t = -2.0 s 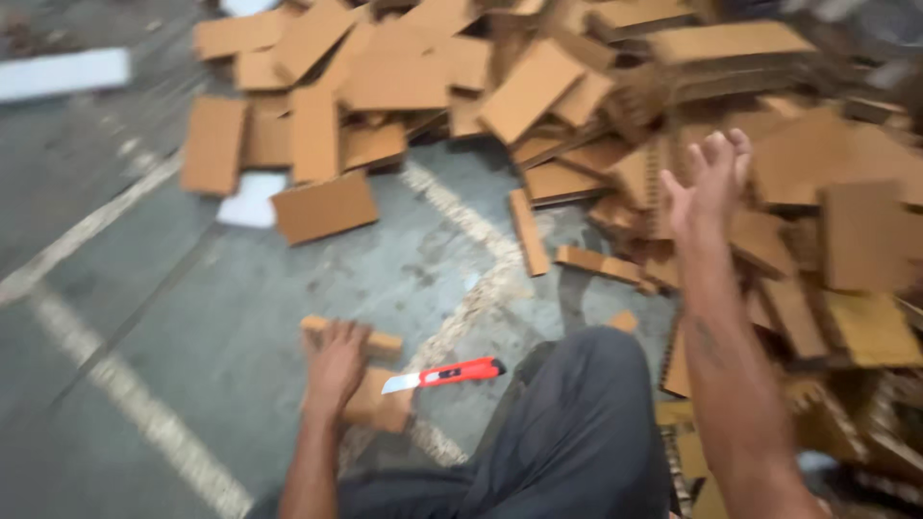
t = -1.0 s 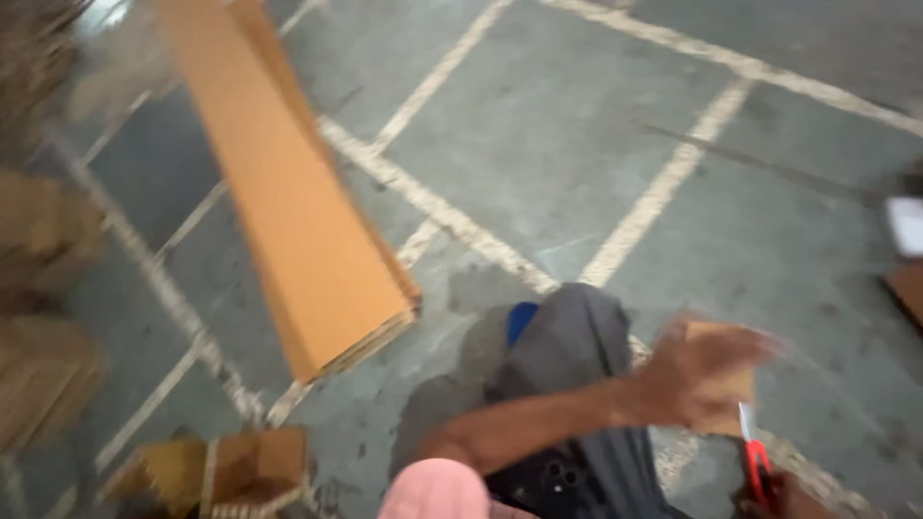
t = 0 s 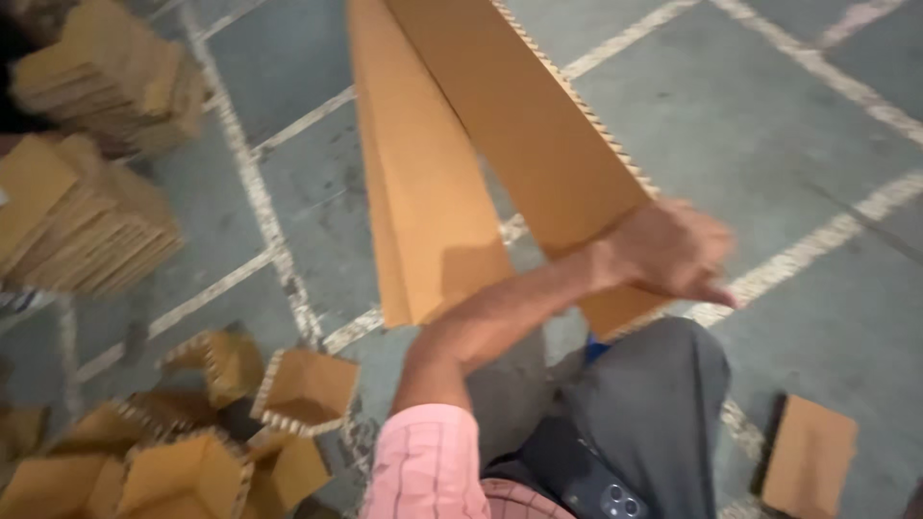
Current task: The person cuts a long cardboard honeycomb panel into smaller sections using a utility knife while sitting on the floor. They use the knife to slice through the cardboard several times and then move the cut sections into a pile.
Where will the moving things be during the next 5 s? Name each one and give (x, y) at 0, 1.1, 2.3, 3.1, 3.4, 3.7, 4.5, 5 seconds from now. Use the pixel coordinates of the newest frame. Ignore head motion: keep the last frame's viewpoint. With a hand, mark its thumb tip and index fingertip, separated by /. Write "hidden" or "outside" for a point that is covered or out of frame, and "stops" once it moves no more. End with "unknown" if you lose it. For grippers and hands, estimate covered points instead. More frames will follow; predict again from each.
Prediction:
red utility knife: hidden (826, 508) outside outside outside outside outside (824, 498)
long honeycomb cardboard panel: (519, 115) (763, 215) (847, 253) (814, 216) (801, 281) (803, 273) (841, 270) (823, 263)
left hand: (729, 303)/(696, 262) (816, 382)/(821, 346) (922, 453)/outside (871, 299)/(884, 272) (908, 432)/outside (914, 444)/(919, 417) outside (918, 451)/outside
right hand: (803, 483)/(816, 489) (778, 497)/outside outside outside outside outside outside outside/(848, 516)

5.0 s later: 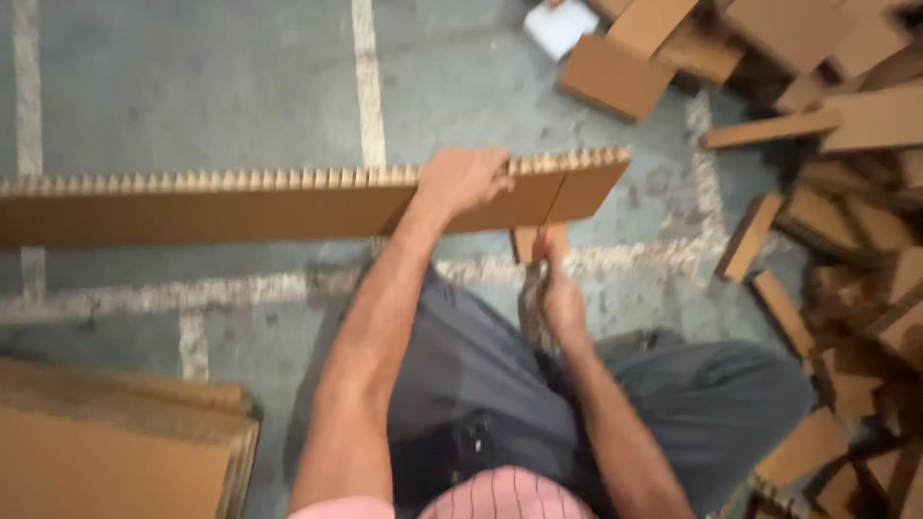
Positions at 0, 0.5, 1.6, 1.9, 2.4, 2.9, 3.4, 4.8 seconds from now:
red utility knife: (544, 242) (695, 247) (559, 212) (542, 245) (588, 207) (563, 201) (548, 255) (572, 194)
long honeycomb cardboard panel: (288, 206) (249, 215) (287, 208) (249, 203) (264, 206) (275, 208) (247, 221) (305, 209)
rectangular cardboard section: hidden (693, 160) (667, 180) stops
rectangular cardboard section: hidden hidden hidden (581, 175) (691, 114) stops
rectangular cardboard section: hidden hidden hidden hidden hidden hidden (597, 191) (743, 118)
left hand: (512, 198)/(498, 176) (490, 203)/(479, 174) (523, 194)/(509, 174) (512, 195)/(505, 167) (523, 188)/(512, 167) (519, 193)/(510, 169) (524, 199)/(520, 173) (530, 189)/(517, 167)
right hand: (549, 285)/(553, 247) (663, 272)/(717, 242) (552, 263)/(562, 222) (545, 281)/(547, 241) (570, 248)/(600, 207) (552, 245)/(568, 202) (551, 290)/(555, 253) (561, 242)/(578, 198)

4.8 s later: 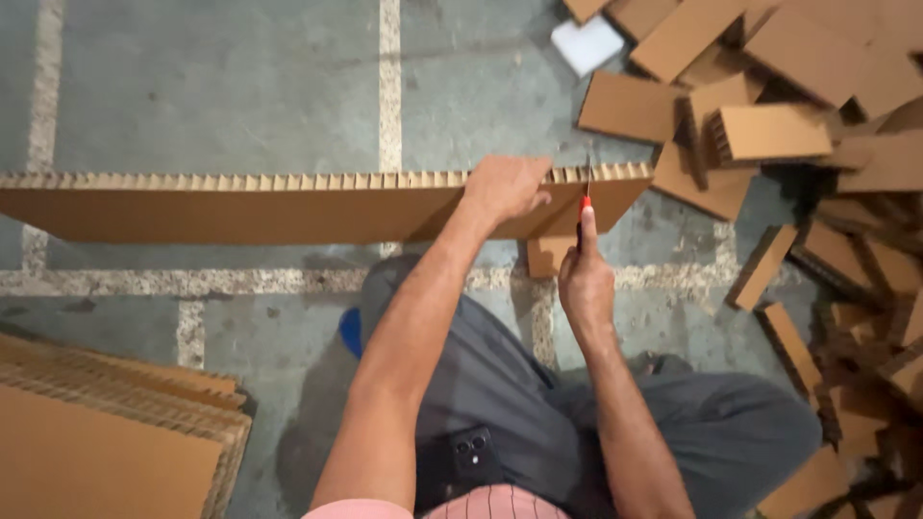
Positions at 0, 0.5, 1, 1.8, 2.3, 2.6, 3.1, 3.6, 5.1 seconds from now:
red utility knife: (587, 203) (553, 245) (773, 277) (579, 222) (577, 217) (562, 246) (569, 241) (579, 235) (565, 231)
long honeycomb cardboard panel: (317, 208) (298, 222) (274, 221) (326, 219) (342, 210) (350, 208) (431, 213) (349, 233) (338, 227)
rectangular cardboard section: hidden hidden hidden hidden hidden (623, 165) (650, 192) (680, 222) (680, 222)
left hand: (545, 197)/(533, 173) (540, 197)/(526, 173) (481, 206)/(477, 179) (534, 204)/(522, 178) (542, 204)/(532, 182) (544, 209)/(543, 172) (553, 215)/(558, 183) (538, 218)/(526, 194) (445, 214)/(441, 190)
right hand: (573, 250)/(593, 208) (561, 293)/(564, 251) (731, 287)/(797, 271) (568, 270)/(588, 226) (565, 273)/(581, 231) (553, 282)/(566, 241) (605, 256)/(635, 227) (571, 282)/(591, 240) (574, 277)/(574, 233)

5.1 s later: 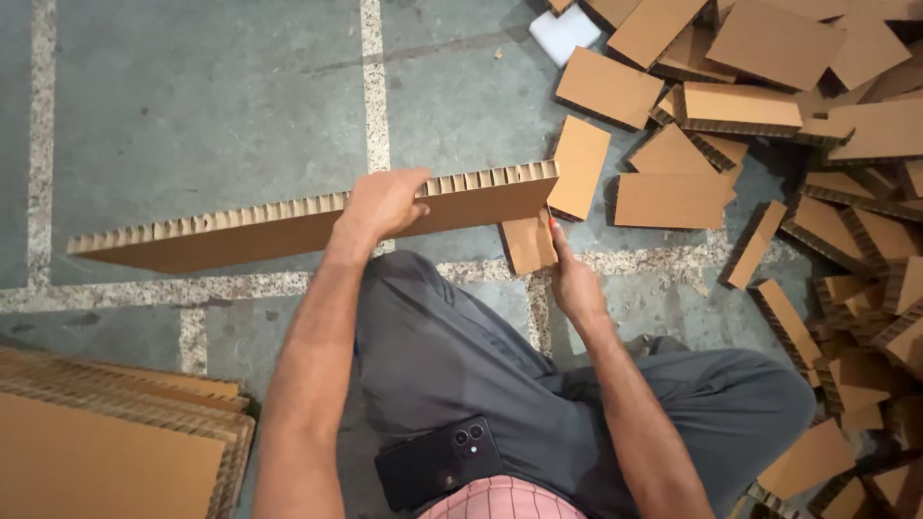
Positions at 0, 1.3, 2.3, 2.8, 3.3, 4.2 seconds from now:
red utility knife: (549, 219) (708, 232) (565, 201) (565, 196) (558, 263) (551, 207)
long honeycomb cardboard panel: (317, 226) (364, 224) (379, 221) (381, 217) (345, 227) (398, 213)
rectangular cardboard section: (580, 167) (702, 168) (702, 168) (702, 168) (702, 168) hidden
left hand: (424, 208)/(419, 184) (478, 215)/(470, 196) (497, 206)/(487, 178) (500, 205)/(489, 177) (483, 205)/(478, 174) (506, 200)/(499, 172)
right hand: (560, 265)/(558, 221) (675, 260)/(725, 229) (557, 248)/(574, 203) (558, 246)/(572, 202) (557, 276)/(560, 247) (547, 256)/(558, 210)

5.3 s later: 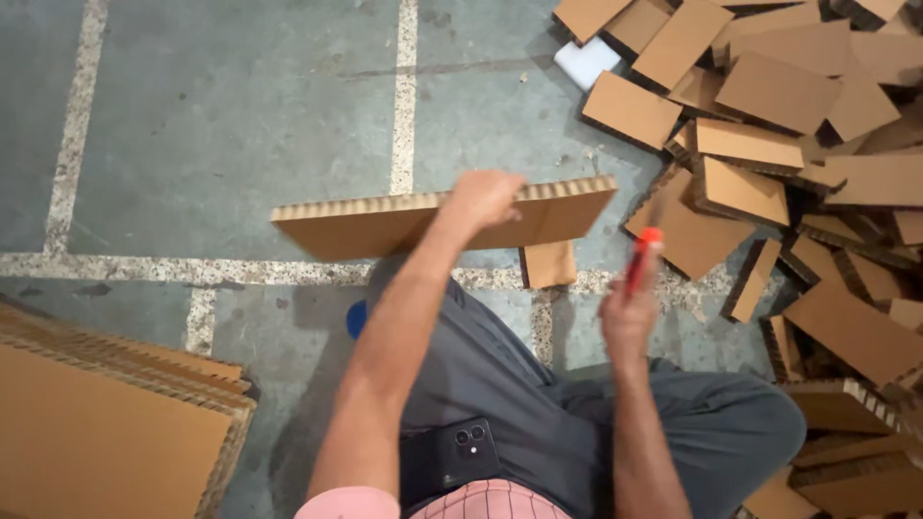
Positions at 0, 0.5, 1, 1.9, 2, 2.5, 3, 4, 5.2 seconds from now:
red utility knife: (646, 248) (568, 223) (569, 216) (589, 253) (581, 265) (555, 264) (554, 262) (569, 260) (581, 206)
long honeycomb cardboard panel: (433, 223) (446, 220) (453, 218) (460, 214) (459, 213) (458, 211) (460, 208) (457, 212) (465, 219)
left hand: (513, 218)/(510, 195) (532, 212)/(528, 187) (532, 213)/(530, 185) (527, 195)/(528, 165) (525, 195)/(525, 164) (514, 183)/(527, 153) (546, 160)/(529, 155) (551, 170)/(535, 153) (568, 194)/(553, 172)
right hand: (621, 281)/(659, 245) (560, 269)/(573, 226) (562, 262)/(577, 219) (577, 289)/(599, 249) (572, 297)/(591, 257) (552, 304)/(559, 266) (552, 307)/(559, 266) (563, 297)/(577, 257) (577, 257)/(589, 208)

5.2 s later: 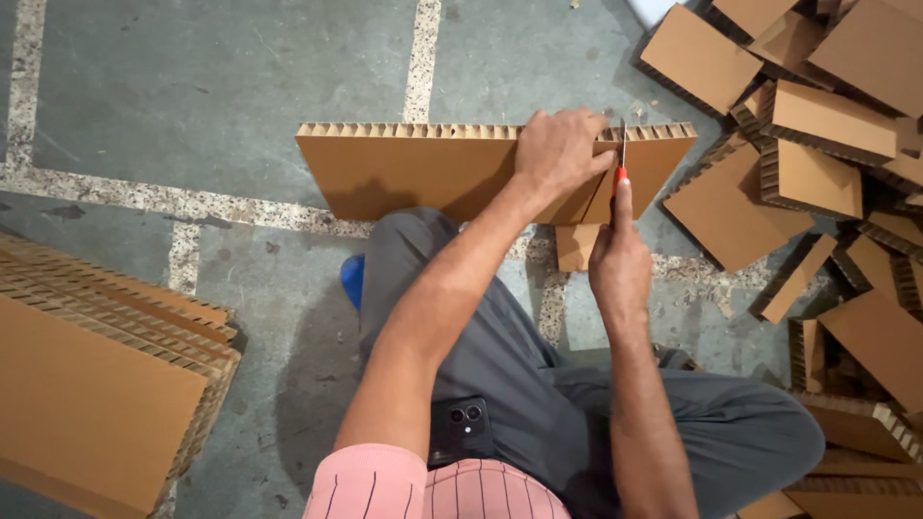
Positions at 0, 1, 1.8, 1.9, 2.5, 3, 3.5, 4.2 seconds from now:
red utility knife: (622, 174) (610, 208) (587, 234) (628, 247) (649, 243) (608, 193) (569, 212) (704, 249)
long honeycomb cardboard panel: (490, 173) (502, 160) (459, 154) (456, 167) (504, 172) (516, 170) (512, 159) (487, 169)
rectangular cardboard section: hidden hidden (648, 192) (701, 210) (762, 225) stops
left hand: (611, 159)/(597, 132) (602, 180)/(604, 151) (596, 165)/(594, 136) (565, 177)/(568, 143) (558, 172)/(555, 136) (569, 173)/(574, 135) (570, 162)/(580, 121) (491, 171)/(492, 133)
right hand: (607, 229)/(631, 178) (593, 255)/(612, 212) (582, 255)/(596, 225) (623, 262)/(631, 233) (618, 251)/(668, 233) (591, 236)/(619, 192) (568, 256)/(582, 210) (676, 270)/(730, 243)

